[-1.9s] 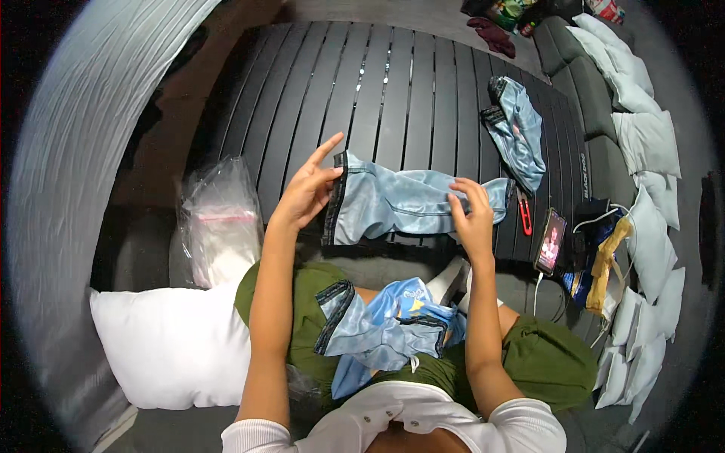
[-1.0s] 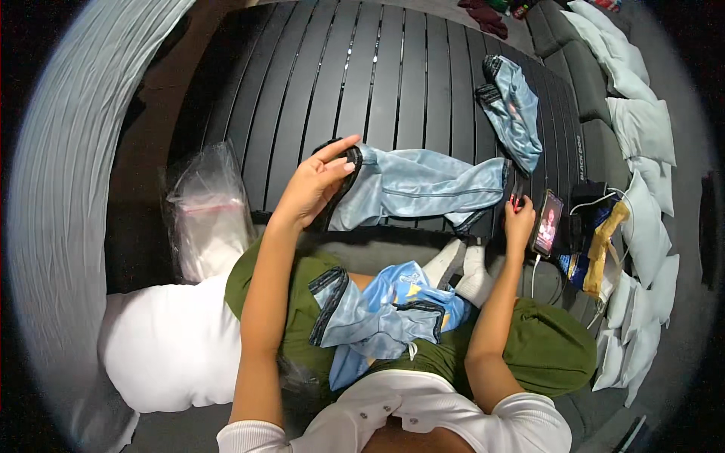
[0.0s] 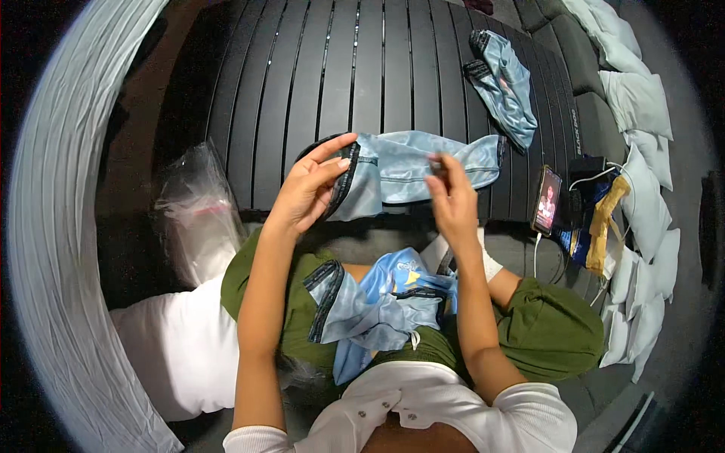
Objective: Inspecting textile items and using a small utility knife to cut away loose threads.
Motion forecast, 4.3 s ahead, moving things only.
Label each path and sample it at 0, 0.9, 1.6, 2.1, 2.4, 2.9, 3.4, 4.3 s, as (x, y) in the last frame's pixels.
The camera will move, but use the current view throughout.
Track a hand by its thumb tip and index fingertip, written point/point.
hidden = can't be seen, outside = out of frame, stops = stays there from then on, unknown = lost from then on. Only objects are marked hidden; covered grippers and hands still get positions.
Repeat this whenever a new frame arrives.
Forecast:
light blue fabric sleeve with black cuffs: (408, 168) (416, 155) (419, 159) (438, 162) (418, 170) (424, 171) (401, 170) (389, 162)
red-handled thread snips: (438, 172) (389, 183) (401, 183) (413, 182) (467, 183) (507, 168) (513, 172) (536, 177)
left hand: (348, 163)/(354, 139) (349, 171)/(358, 145) (353, 173)/(354, 134) (358, 181)/(367, 157) (353, 182)/(352, 134) (343, 175)/(346, 136) (287, 150)/(292, 138) (265, 130)/(269, 121)
right hand: (431, 177)/(438, 159) (377, 187)/(393, 175) (390, 185)/(402, 182) (387, 181)/(403, 179) (444, 174)/(454, 178) (503, 164)/(509, 157) (498, 164)/(508, 179) (516, 168)/(523, 173)

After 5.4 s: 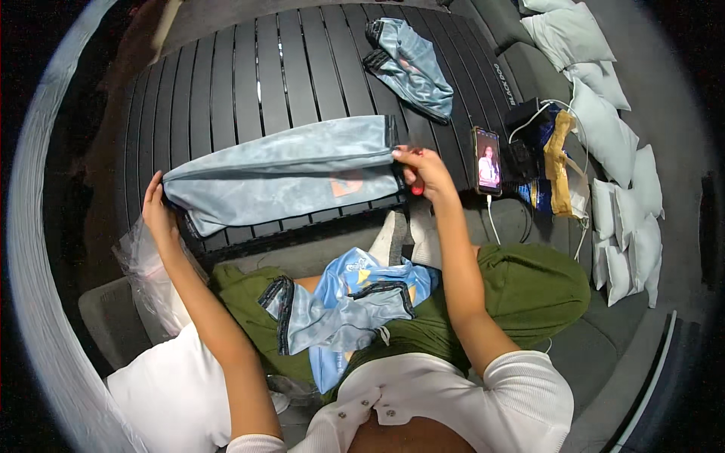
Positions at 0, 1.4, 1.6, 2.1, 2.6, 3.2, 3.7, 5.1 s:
light blue fabric sleeve with black cuffs: (289, 172) (260, 187) (258, 187) (256, 188) (249, 189) (248, 190) (248, 190) (256, 190)
red-handled thread snips: (416, 172) (386, 170) (387, 171) (401, 169) (383, 171) (377, 181) (376, 183) (372, 174)
left hand: (160, 185)/(160, 172) (332, 177)/(339, 191) (328, 176)/(337, 188) (322, 170)/(330, 178) (317, 162)/(318, 174) (329, 167)/(333, 181) (332, 171)/(336, 185) (343, 189)/(339, 188)
right hand: (397, 152)/(400, 148) (368, 172)/(363, 168) (368, 175)/(364, 170) (371, 167)/(376, 162) (355, 176)/(358, 162) (353, 182)/(357, 171) (353, 178)/(360, 181) (349, 170)/(353, 176)

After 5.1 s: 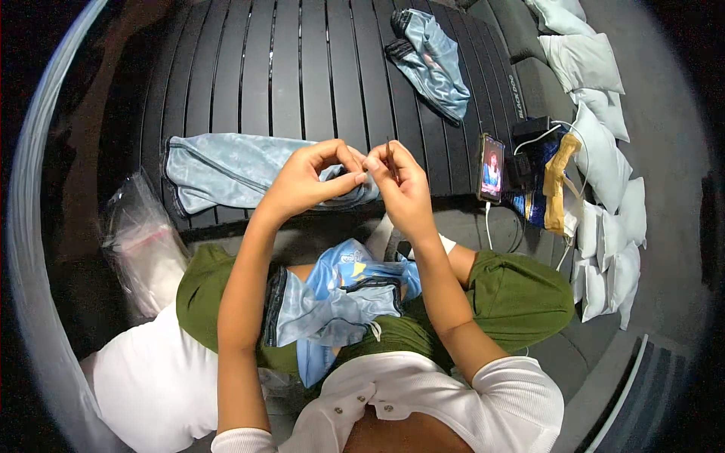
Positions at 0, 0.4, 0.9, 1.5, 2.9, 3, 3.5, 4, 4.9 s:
red-handled thread snips: (393, 168) (395, 164) (403, 185) (392, 191) (373, 190) (379, 192) (395, 179) (378, 187) (404, 174)
left hand: (361, 179)/(355, 178) (356, 187)/(366, 174) (351, 184)/(365, 164) (345, 189)/(365, 164) (346, 200)/(368, 170) (346, 199)/(368, 162) (341, 188)/(354, 114) (346, 184)/(360, 158) (346, 207)/(348, 198)
right hand: (370, 160)/(371, 167) (374, 157)/(371, 161) (398, 158)/(391, 155) (379, 194)/(385, 199) (363, 199)/(376, 206) (368, 203)/(383, 206) (364, 191)/(372, 165) (349, 196)/(355, 183) (383, 176)/(386, 179)

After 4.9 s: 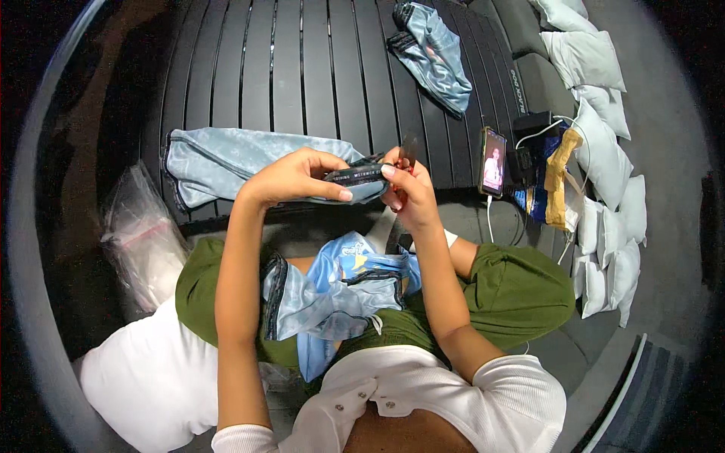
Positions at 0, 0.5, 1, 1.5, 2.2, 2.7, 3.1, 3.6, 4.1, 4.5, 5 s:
light blue fabric sleeve with black cuffs: (256, 159) (253, 165) (256, 170) (255, 169) (247, 172) stops
red-handled thread snips: (407, 165) (414, 167) (425, 176) (411, 168) (397, 166) (410, 155) (403, 152) (390, 158) (389, 154) stops
left hand: (348, 198)/(350, 189) (353, 177)/(358, 178) (357, 173)/(360, 179) (356, 166)/(359, 176) (343, 142)/(346, 161) (339, 140)/(347, 156) (346, 145)/(353, 160) (351, 154)/(341, 153) (354, 160)/(348, 155) (349, 148)/(346, 148) (348, 164)/(351, 156)
right hand: (386, 167)/(389, 170) (397, 166)/(402, 179) (391, 168)/(396, 159) (382, 160)/(383, 159) (367, 145)/(374, 138) (379, 140)/(383, 138) (374, 140)/(375, 140) (365, 146)/(365, 144) (367, 148)/(365, 147) stops

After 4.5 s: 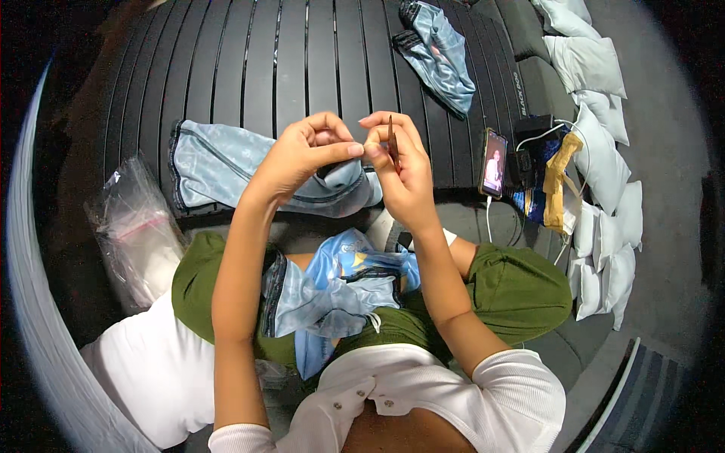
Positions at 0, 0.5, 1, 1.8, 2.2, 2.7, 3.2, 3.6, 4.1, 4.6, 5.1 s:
red-handled thread snips: (394, 151) (395, 148) (403, 145) (387, 170) (390, 164) (413, 166) (409, 159) (422, 158) (401, 157) (439, 162) (415, 167)
left hand: (355, 144)/(351, 144) (354, 160)/(356, 152) (351, 170)/(363, 159) (348, 164)/(362, 148) (350, 151)/(366, 112) (348, 151)/(345, 149) (348, 157)/(356, 144) (354, 174)/(367, 162) (351, 175)/(365, 165) (356, 167)/(368, 144) (365, 167)/(373, 129)
right hand: (371, 144)/(369, 146) (370, 144)/(366, 145) (381, 140)/(371, 145) (374, 175)/(397, 190) (363, 172)/(374, 165) (368, 176)/(402, 171) (376, 168)/(398, 171) (380, 167)/(410, 166) (373, 161)/(397, 165) (406, 149)/(403, 150) (379, 153)/(383, 152)

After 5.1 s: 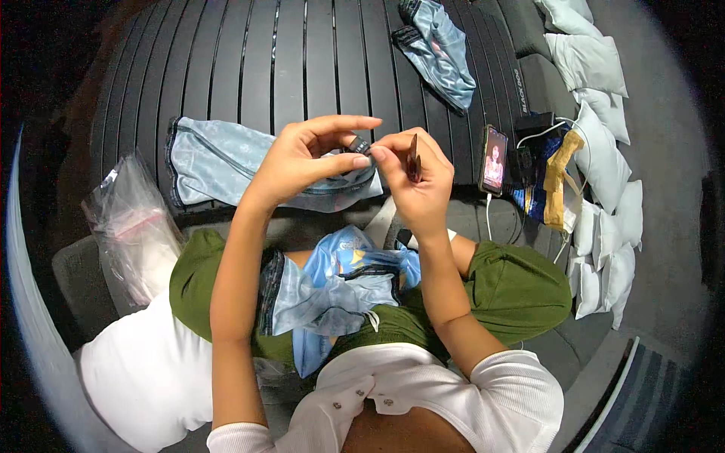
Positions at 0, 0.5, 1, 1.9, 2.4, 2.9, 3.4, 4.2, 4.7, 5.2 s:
red-handled thread snips: (415, 164) (406, 156) (396, 159) (399, 161) (395, 166) (380, 169) (367, 159) (365, 157) (366, 160) (364, 152)
left hand: (363, 164)/(371, 125) (358, 151)/(354, 154) (356, 172)/(357, 164) (360, 166)/(360, 167) (353, 141)/(359, 149) (341, 128)/(355, 133) (342, 132)/(354, 136) (342, 134)/(350, 137) (345, 140)/(351, 144) (335, 128)/(342, 132)
right hand: (378, 150)/(382, 149) (376, 146)/(379, 152) (366, 156)/(369, 162) (371, 156)/(372, 158) (389, 164)/(377, 162) (370, 174)/(375, 182) (358, 165)/(376, 181) (355, 164)/(379, 176) (352, 167)/(377, 176) (359, 161)/(385, 172)

